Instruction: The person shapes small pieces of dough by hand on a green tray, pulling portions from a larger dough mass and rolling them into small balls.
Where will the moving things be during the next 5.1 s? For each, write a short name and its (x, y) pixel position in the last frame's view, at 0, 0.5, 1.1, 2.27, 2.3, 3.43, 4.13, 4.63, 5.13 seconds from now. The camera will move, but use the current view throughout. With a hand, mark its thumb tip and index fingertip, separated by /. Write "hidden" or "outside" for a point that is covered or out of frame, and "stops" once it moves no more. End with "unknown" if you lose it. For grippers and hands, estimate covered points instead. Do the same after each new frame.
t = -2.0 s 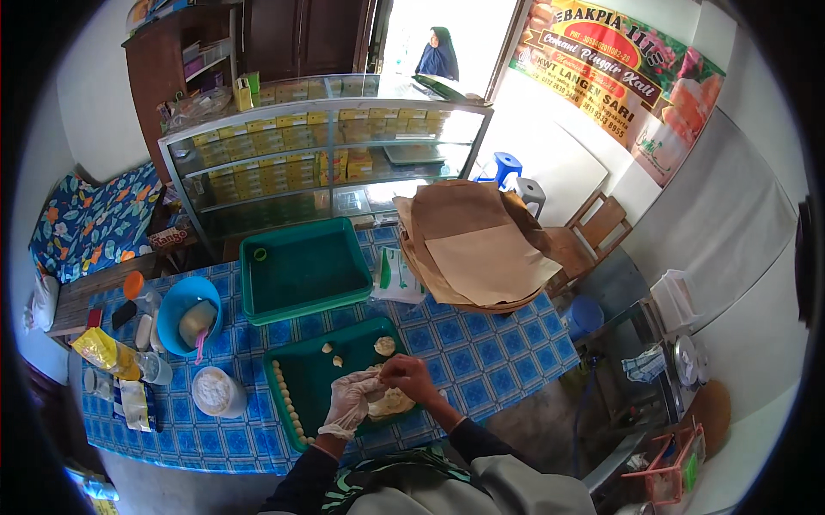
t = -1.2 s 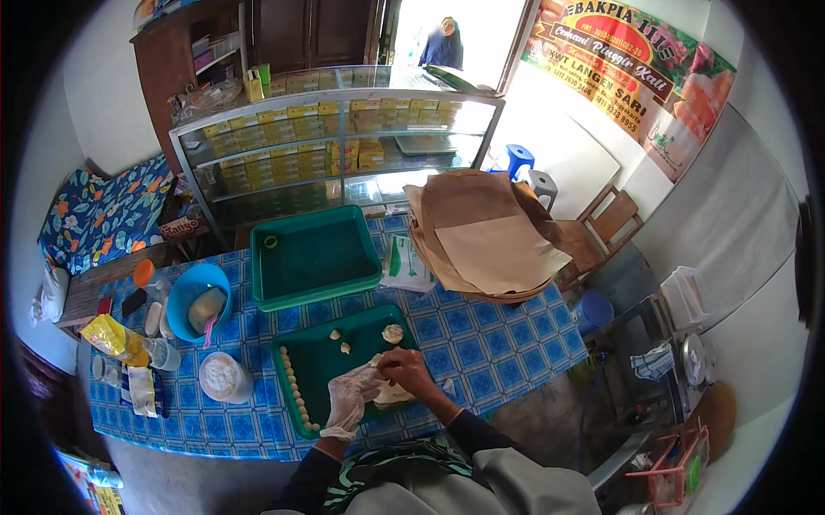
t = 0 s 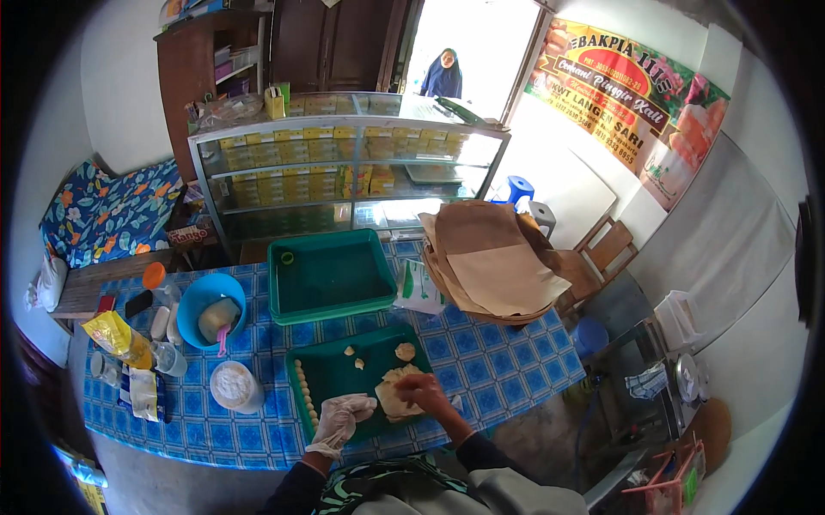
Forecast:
small dough ball: hidden hidden hidden hidden hidden hidden (385, 399) (373, 380) (366, 389)
left hand: (366, 403)/(367, 396) (349, 400)/(353, 399) (226, 411)/(237, 410) (393, 407)/(404, 414) (396, 406)/(408, 412) (396, 391)/(399, 383) (373, 398)/(380, 392) (362, 380)/(364, 374) (362, 389)/(363, 383)
right hand: (400, 393)/(397, 392) (377, 408)/(377, 399) (341, 419)/(333, 413) (412, 397)/(412, 393) (413, 398)/(412, 393) (409, 397)/(404, 388) (410, 355)/(409, 354) (406, 350)/(405, 349) (371, 389)/(371, 385)

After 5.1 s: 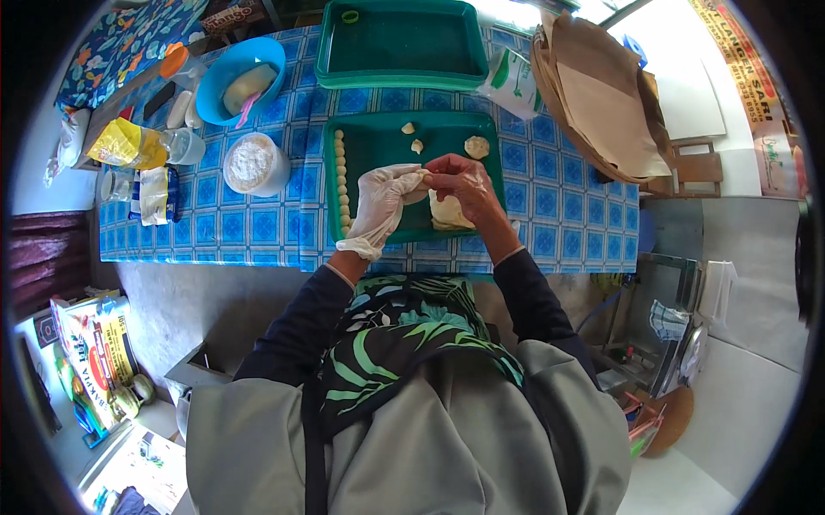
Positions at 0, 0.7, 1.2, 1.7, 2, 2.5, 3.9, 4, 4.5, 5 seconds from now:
small dough ball: (424, 174) (414, 186) (417, 178) (440, 158) (440, 164) (372, 188) (353, 212) stops
left hand: (418, 173)/(421, 166) (406, 181)/(409, 173) (405, 175)/(413, 168) (434, 161)/(439, 157) (427, 160)/(426, 146) (248, 182)/(256, 169) (451, 195)/(462, 195) (454, 203)/(461, 202) (433, 185)/(442, 180) (414, 167)/(417, 160)
right hand: (430, 175)/(430, 170) (418, 186)/(421, 184) (430, 181)/(427, 174) (437, 166)/(438, 160) (444, 166)/(438, 159) (383, 187)/(374, 180) (463, 199)/(461, 194) (463, 206)/(463, 202) (464, 168)/(460, 163) (470, 147)/(471, 141)

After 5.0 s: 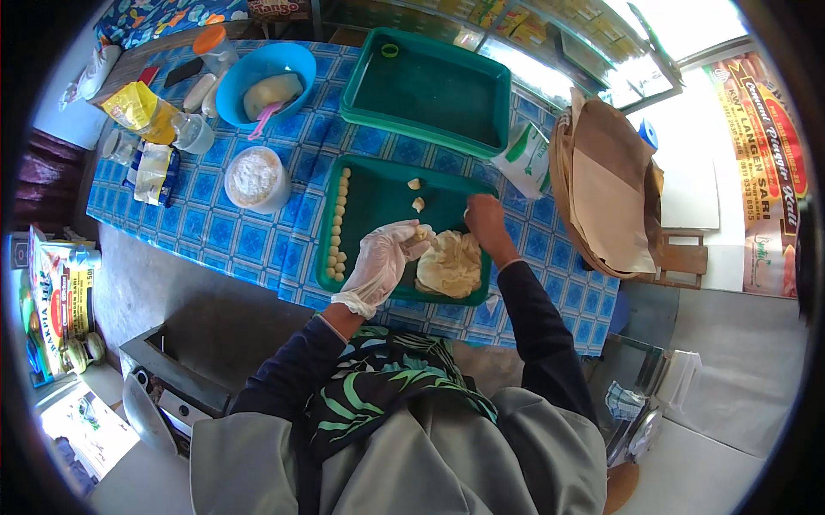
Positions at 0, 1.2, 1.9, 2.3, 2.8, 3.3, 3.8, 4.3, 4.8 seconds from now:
small dough ball: (421, 233) (411, 230) (398, 220) (368, 232) (344, 226) (354, 246) (348, 247) (341, 248) (341, 248)
left hand: (409, 230)/(414, 221) (404, 223)/(409, 219) (390, 250)/(402, 214) (363, 225)/(369, 223) (340, 245)/(345, 215) (291, 221)/(293, 203) (341, 247)/(355, 241) (440, 269)/(453, 267) (435, 252)/(449, 249)
right hand: (468, 214)/(469, 208) (411, 233)/(415, 225) (403, 225)/(405, 218) (378, 231)/(375, 221) (353, 225)/(354, 218) (364, 245)/(360, 236) (429, 247)/(428, 236) (452, 258)/(449, 253) (462, 260)/(459, 253)

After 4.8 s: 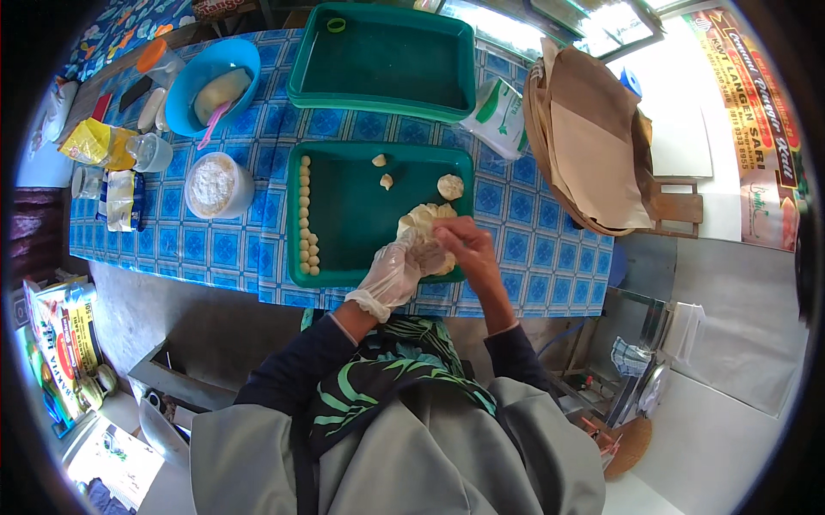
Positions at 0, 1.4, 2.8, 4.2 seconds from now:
small dough ball: hidden (362, 229) (383, 214) (315, 231)
left hand: (410, 229)/(424, 224) (353, 226)/(362, 221) (367, 211)/(373, 204) (307, 252)/(306, 213)
right hand: (437, 236)/(433, 229) (367, 228)/(370, 221) (427, 232)/(430, 231) (322, 226)/(321, 218)

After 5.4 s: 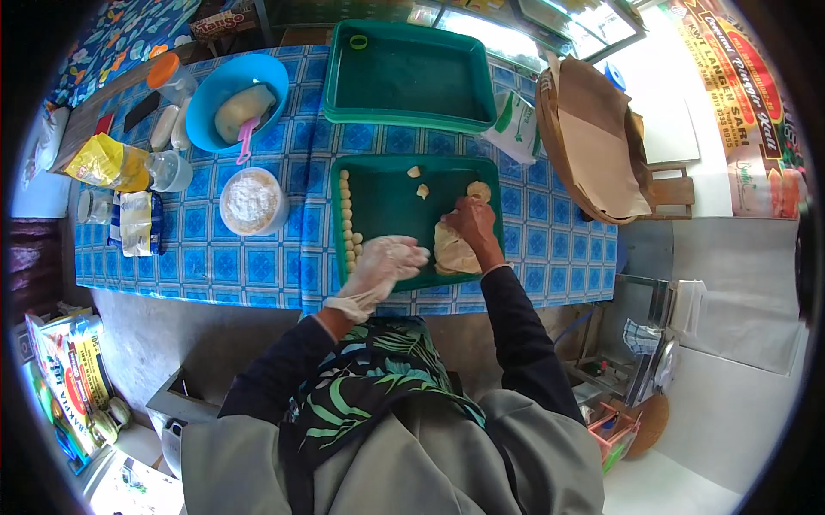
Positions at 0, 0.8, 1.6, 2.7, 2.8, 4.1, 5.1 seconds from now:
small dough ball: hidden hidden (427, 237) (424, 239) (425, 239) (402, 226) hidden
left hand: (406, 246)/(414, 243) (471, 246)/(471, 237) (418, 236)/(421, 229) (414, 238)/(412, 229) (415, 236)/(413, 228) (391, 220)/(395, 216) (251, 335)/(256, 324)
right hand: (455, 215)/(460, 213) (478, 246)/(478, 245) (469, 204)/(472, 198) (445, 228)/(436, 220) (457, 217)/(450, 209) (407, 224)/(406, 218) (265, 330)/(256, 331)

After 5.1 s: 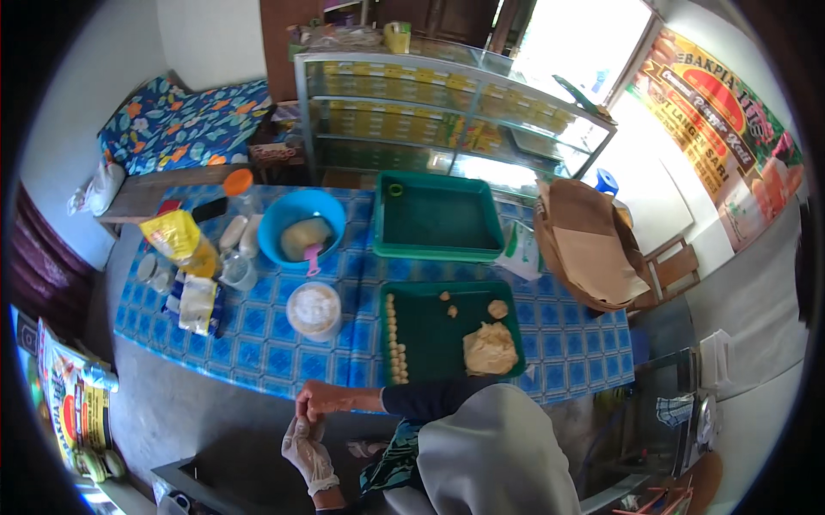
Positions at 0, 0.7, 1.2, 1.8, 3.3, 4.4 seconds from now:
left hand: (299, 418)/(303, 411) (256, 481)/(260, 474) (268, 467)/(270, 465) (286, 478)/(293, 476) (403, 352)/(407, 347) (329, 344)/(339, 344)
right hand: (311, 417)/(302, 417) (260, 479)/(259, 476) (258, 460)/(256, 460) (284, 475)/(284, 478) (486, 349)/(485, 340) (449, 336)/(439, 327)

